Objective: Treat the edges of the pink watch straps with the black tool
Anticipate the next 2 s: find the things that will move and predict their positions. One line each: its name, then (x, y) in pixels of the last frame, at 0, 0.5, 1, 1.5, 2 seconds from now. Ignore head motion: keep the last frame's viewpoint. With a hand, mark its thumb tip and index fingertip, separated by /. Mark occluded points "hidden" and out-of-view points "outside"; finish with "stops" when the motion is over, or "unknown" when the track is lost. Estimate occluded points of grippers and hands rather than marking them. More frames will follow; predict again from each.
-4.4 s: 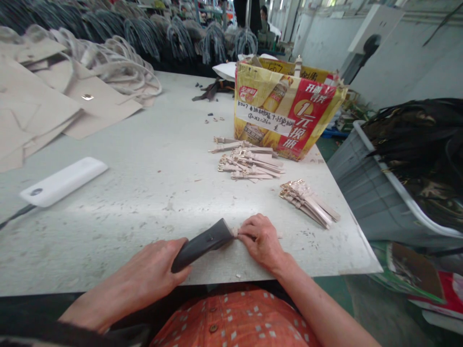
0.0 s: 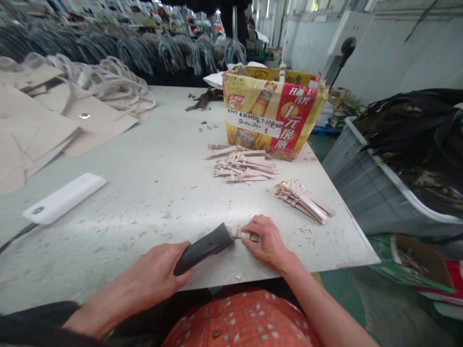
black handheld trimmer tool: (205, 248) (215, 252) (217, 251) (214, 239) (220, 244)
left hand: (187, 272)/(188, 271) (193, 274)/(196, 270) (194, 273)/(197, 269) (198, 258)/(199, 258) (201, 266)/(202, 262)
right hand: (241, 240)/(236, 236) (244, 247)/(233, 233) (248, 248)/(233, 224) stops

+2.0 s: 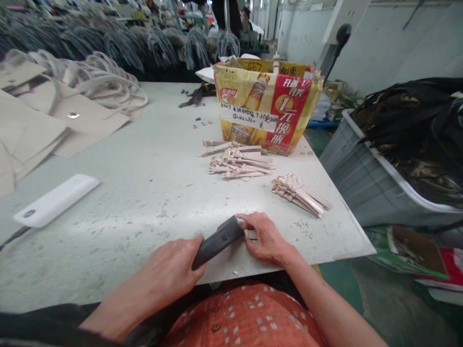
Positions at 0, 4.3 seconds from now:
black handheld trimmer tool: (218, 241) (187, 246)
loose pile of pink straps: (239, 160) (231, 202)
left hand: (199, 263)/(200, 259) (183, 263)/(185, 260)
right hand: (246, 243)/(231, 219) (214, 187)/(211, 188)

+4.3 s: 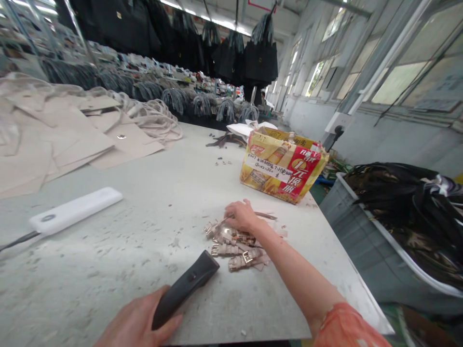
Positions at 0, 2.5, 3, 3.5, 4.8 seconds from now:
black handheld trimmer tool: (185, 288) hidden outside outside (189, 316)
pink buckled strap: hidden (227, 305) (226, 301) (229, 303) (234, 296)
loose pile of pink straps: (240, 241) (252, 237) stops
right hand: (227, 222)/(223, 222) (221, 322)/(204, 309) (221, 318)/(202, 306) (236, 314)/(212, 307) (229, 302)/(235, 308)

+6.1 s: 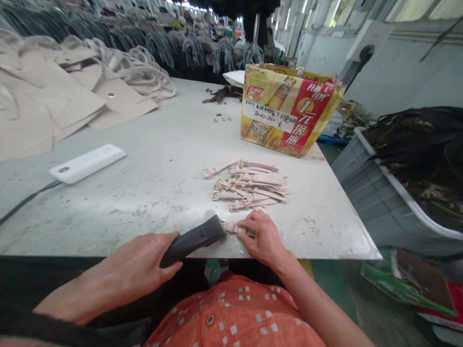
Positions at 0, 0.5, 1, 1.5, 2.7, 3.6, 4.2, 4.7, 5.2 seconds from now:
black handheld trimmer tool: (193, 240) (191, 235) (216, 236) (214, 237) hidden (221, 238) (215, 243) (196, 235) (190, 237)
pink buckled strap: (238, 229) (241, 229) (251, 233) (250, 231) (244, 238) (257, 236) (253, 234) (297, 213) (319, 212)
left hand: (180, 265)/(177, 261) (181, 259)/(179, 257) (196, 257)/(197, 256) (195, 259)/(194, 259) unknown
right hand: (236, 235)/(232, 230) (237, 237)/(231, 227) (243, 240)/(234, 208) (242, 237)/(233, 215) (242, 241)/(238, 243) (244, 242)/(241, 227) (244, 242)/(237, 226) (289, 217)/(289, 207) (279, 205)/(272, 197)

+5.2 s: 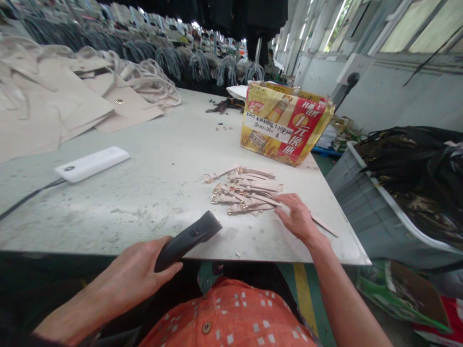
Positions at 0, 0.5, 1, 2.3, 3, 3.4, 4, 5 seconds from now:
black handheld trimmer tool: (188, 239) (189, 244) (191, 249) (205, 243) (206, 245) (204, 244) (204, 244) (208, 235)
pink buckled strap: (252, 207) (251, 205) (240, 232) (242, 235) (240, 237) (239, 236) (245, 237) (246, 237)
left hand: (182, 262)/(174, 261) (183, 270)/(175, 270) (179, 274)/(176, 273) (189, 267)/(184, 267) (190, 268)/(187, 268) (187, 270)/(184, 269) (187, 269)/(186, 266) (191, 259)/(190, 257)
right hand: (275, 211)/(269, 203) (247, 211)/(242, 206) (235, 238)/(229, 235) (237, 237)/(233, 236) (238, 235)/(237, 241) (235, 229)/(232, 233) (240, 245)/(237, 236) (247, 246)/(235, 239)

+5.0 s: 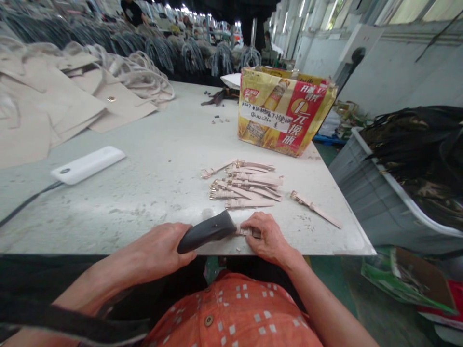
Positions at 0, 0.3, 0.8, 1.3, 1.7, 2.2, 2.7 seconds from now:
black handheld trimmer tool: (207, 231) (204, 227) (215, 239) (221, 235) (222, 235) (213, 233) (219, 237)
pink buckled strap: (246, 231) (246, 231) (252, 234) (254, 233) (255, 234) (250, 230) (249, 226)
left hand: (190, 256)/(190, 253) (192, 253)/(188, 249) (193, 260)/(193, 257) (200, 251)/(202, 249) (196, 250)/(199, 248) (192, 252)/(193, 253) (198, 253)/(200, 250)
right hand: (248, 240)/(236, 234) (247, 240)/(236, 230) (247, 243)/(235, 214) (249, 241)/(237, 210) (248, 239)/(236, 212) (246, 234)/(240, 223) (245, 228)/(240, 229)

